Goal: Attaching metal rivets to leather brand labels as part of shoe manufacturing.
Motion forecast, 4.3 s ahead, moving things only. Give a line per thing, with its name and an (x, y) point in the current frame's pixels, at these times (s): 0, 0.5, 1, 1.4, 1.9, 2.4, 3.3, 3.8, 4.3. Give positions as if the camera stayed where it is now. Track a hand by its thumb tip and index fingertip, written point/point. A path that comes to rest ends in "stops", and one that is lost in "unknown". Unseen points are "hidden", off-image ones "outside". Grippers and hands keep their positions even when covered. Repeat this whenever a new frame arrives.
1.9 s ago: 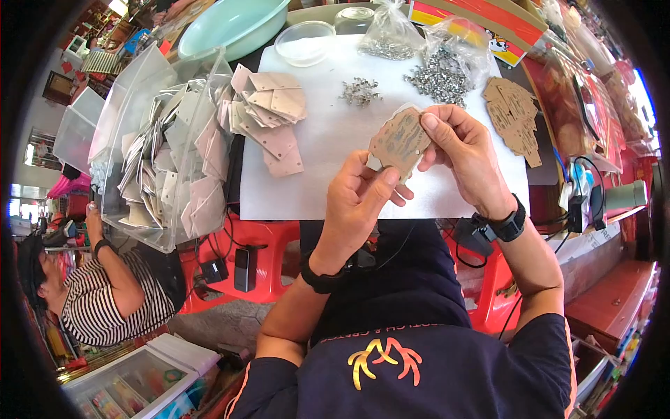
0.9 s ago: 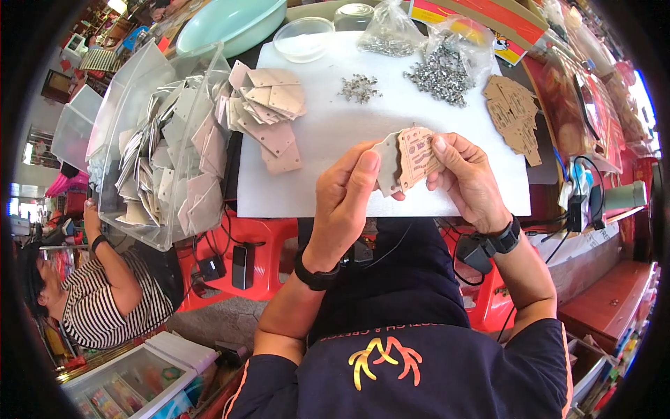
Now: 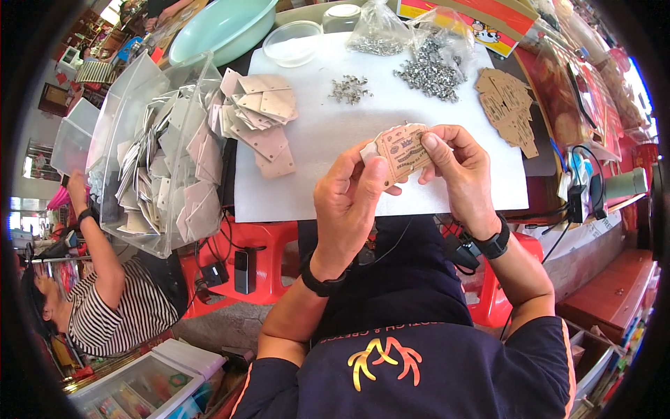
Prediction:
brown printed leather label: (404, 151) (399, 157) (417, 149) (421, 148) (417, 143) (407, 139) (394, 143) (391, 145) (374, 159)
grey leather backing piece: (370, 151) (357, 152) (375, 134) (381, 128) (374, 129) (368, 125) (358, 130) (356, 132) (340, 148)
left hand: (377, 158)/(388, 140) (371, 158)/(380, 143) (391, 141)/(403, 133) (399, 134)/(407, 124) (391, 134)/(399, 123) (384, 130)/(392, 118) unknown
right hand: (428, 139)/(423, 138) (433, 149)/(423, 151) (445, 149)/(432, 160) (447, 150)/(434, 160) (445, 145)/(428, 151) (435, 142)/(422, 151) (417, 144)/(414, 163) (416, 145)/(411, 163) (400, 155)/(403, 173)

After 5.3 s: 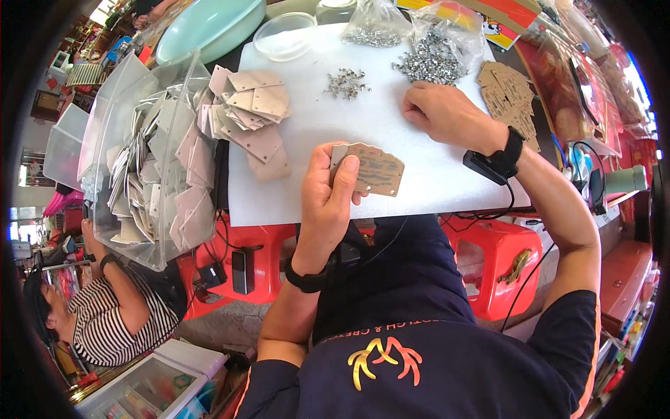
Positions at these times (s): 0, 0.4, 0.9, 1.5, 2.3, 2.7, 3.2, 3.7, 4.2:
brown printed leather label: (372, 170) (401, 173) (416, 185) (419, 188) (410, 179) (396, 176) stops
grey leather backing piece: (338, 156) (370, 152) (388, 162) (393, 167) (385, 157) (369, 152) stops
left hand: (351, 158)/(355, 150) (385, 160)/(382, 144) (405, 171)/(393, 134) (412, 176)/(398, 127) (399, 163)/(388, 126) (383, 159)/(383, 150) stops
right hand: (414, 114)/(417, 110) (399, 138)/(402, 149) (409, 153)/(412, 162) (415, 155)/(414, 163) (414, 162)/(406, 158) (396, 154)/(393, 150) (449, 91)/(448, 90) (449, 95)/(452, 94) (460, 95)/(460, 90)

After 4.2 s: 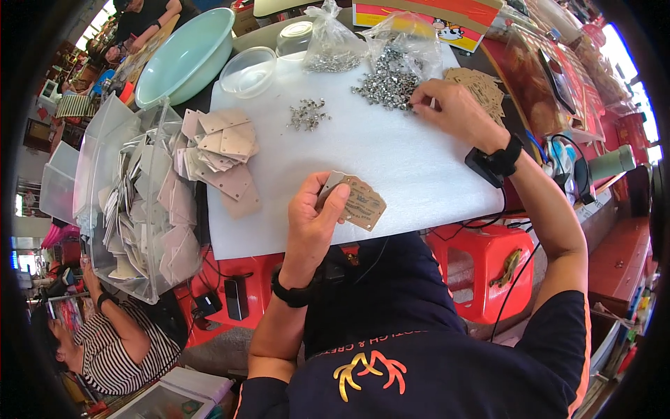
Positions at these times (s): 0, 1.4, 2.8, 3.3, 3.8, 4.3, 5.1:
brown printed leather label: (357, 202) (363, 196) (360, 199) (362, 197) (366, 202) (365, 204) (332, 189)
grey leather backing piece: (332, 182) (339, 178) (340, 180) (341, 179) (344, 185) (342, 182) (302, 170)
small silver rivet: hidden (360, 172) hidden hidden hidden hidden (318, 162)
left hand: (343, 186)/(346, 178) (352, 182)/(351, 174) (351, 182)/(346, 175) (350, 182)/(346, 174) (355, 190)/(347, 181) (353, 190)/(347, 181) (325, 185)/(330, 168)
right hand: (421, 109)/(421, 105) (370, 175)/(371, 172) (368, 183)/(370, 176) (365, 178)/(370, 169) (371, 185)/(374, 176) (364, 181)/(364, 182) (359, 192)/(357, 201)

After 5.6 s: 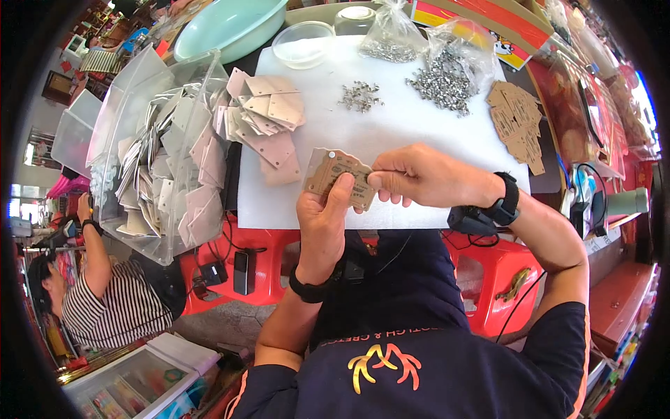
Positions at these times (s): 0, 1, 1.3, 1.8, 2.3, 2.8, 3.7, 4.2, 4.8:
brown printed leather label: (344, 179) (344, 183) (343, 182) (362, 171) (365, 168) (376, 169) (376, 174) (372, 171) (371, 166)
grey leather backing piece: (317, 160) (320, 166) (317, 164) (338, 150) (340, 148) (354, 145) (356, 146) (355, 146) (350, 141)
small silver rivet: (332, 155) (334, 160) (331, 157) (356, 146) (359, 143) (373, 144) (376, 148) (374, 148) (366, 141)
left hand: (347, 176)/(352, 163) (345, 182)/(353, 169) (344, 180)/(352, 167) (367, 171)/(372, 154) (370, 167)/(375, 152) (382, 171)/(388, 158) (382, 174)/(388, 161) (381, 173)/(385, 159) (377, 165)/(381, 149)
right hand: (374, 181)/(380, 189) (396, 104)/(399, 100) (414, 133)/(417, 131) (416, 131)/(422, 127) (414, 132)/(414, 129) (394, 156)/(392, 162) (406, 165)/(396, 168) (402, 170)/(388, 169) (400, 148)/(385, 157)

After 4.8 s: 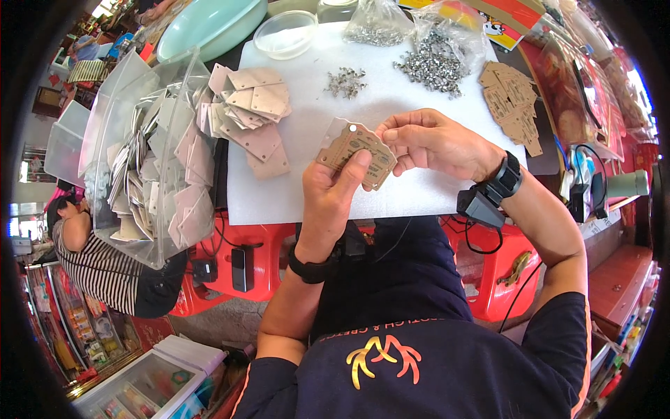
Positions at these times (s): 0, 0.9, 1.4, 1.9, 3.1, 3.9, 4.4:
brown printed leather label: (360, 154) (368, 158) (370, 161) (370, 159) (338, 163) (347, 161) (353, 157)
grey leather backing piece: (336, 129) (350, 133) (351, 137) (348, 135) (309, 139) (324, 135) (332, 131)
small silver rivet: (353, 128) (369, 133) (372, 140) (367, 136) (326, 138) (341, 133) (349, 131)
left hand: (365, 152)/(369, 136) (376, 160)/(382, 150) (377, 163)/(381, 151) (374, 162)/(380, 142) (338, 160)/(339, 142) (350, 160)/(355, 143) (358, 158)/(362, 140)
right hand: (389, 134)/(374, 144) (389, 139)/(375, 150) (397, 148)/(382, 152) (394, 143)/(377, 153) (413, 122)/(415, 117) (410, 122)/(413, 118) (410, 124)/(420, 120)

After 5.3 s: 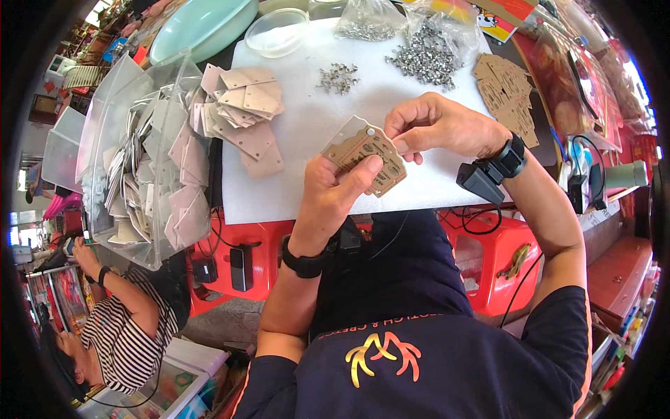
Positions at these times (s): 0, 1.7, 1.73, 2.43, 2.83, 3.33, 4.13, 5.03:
brown printed leather label: (370, 158) (347, 142) (348, 142) (336, 146) (335, 144) (336, 144) (346, 141) (357, 141)
grey leather backing piece: (349, 129) (320, 120) (321, 119) (311, 126) (313, 124) (313, 122) (332, 118) (340, 120)
small silver rivet: (371, 131) (339, 116) (339, 115) (329, 122) (331, 121) (332, 120) (352, 116) (362, 117)
left hand: (374, 158)/(382, 145) (350, 140)/(356, 125) (350, 140)/(356, 124) (340, 147)/(342, 130) (340, 147)/(342, 128) (342, 147)/(343, 127) (360, 142)/(361, 125) (370, 144)/(375, 131)
right hand: (396, 145)/(391, 153) (380, 146)/(381, 155) (380, 145)/(381, 155) (388, 140)/(389, 136) (456, 89)/(455, 86) (448, 92)/(452, 91) (443, 131)/(446, 130) (390, 143)/(394, 136)

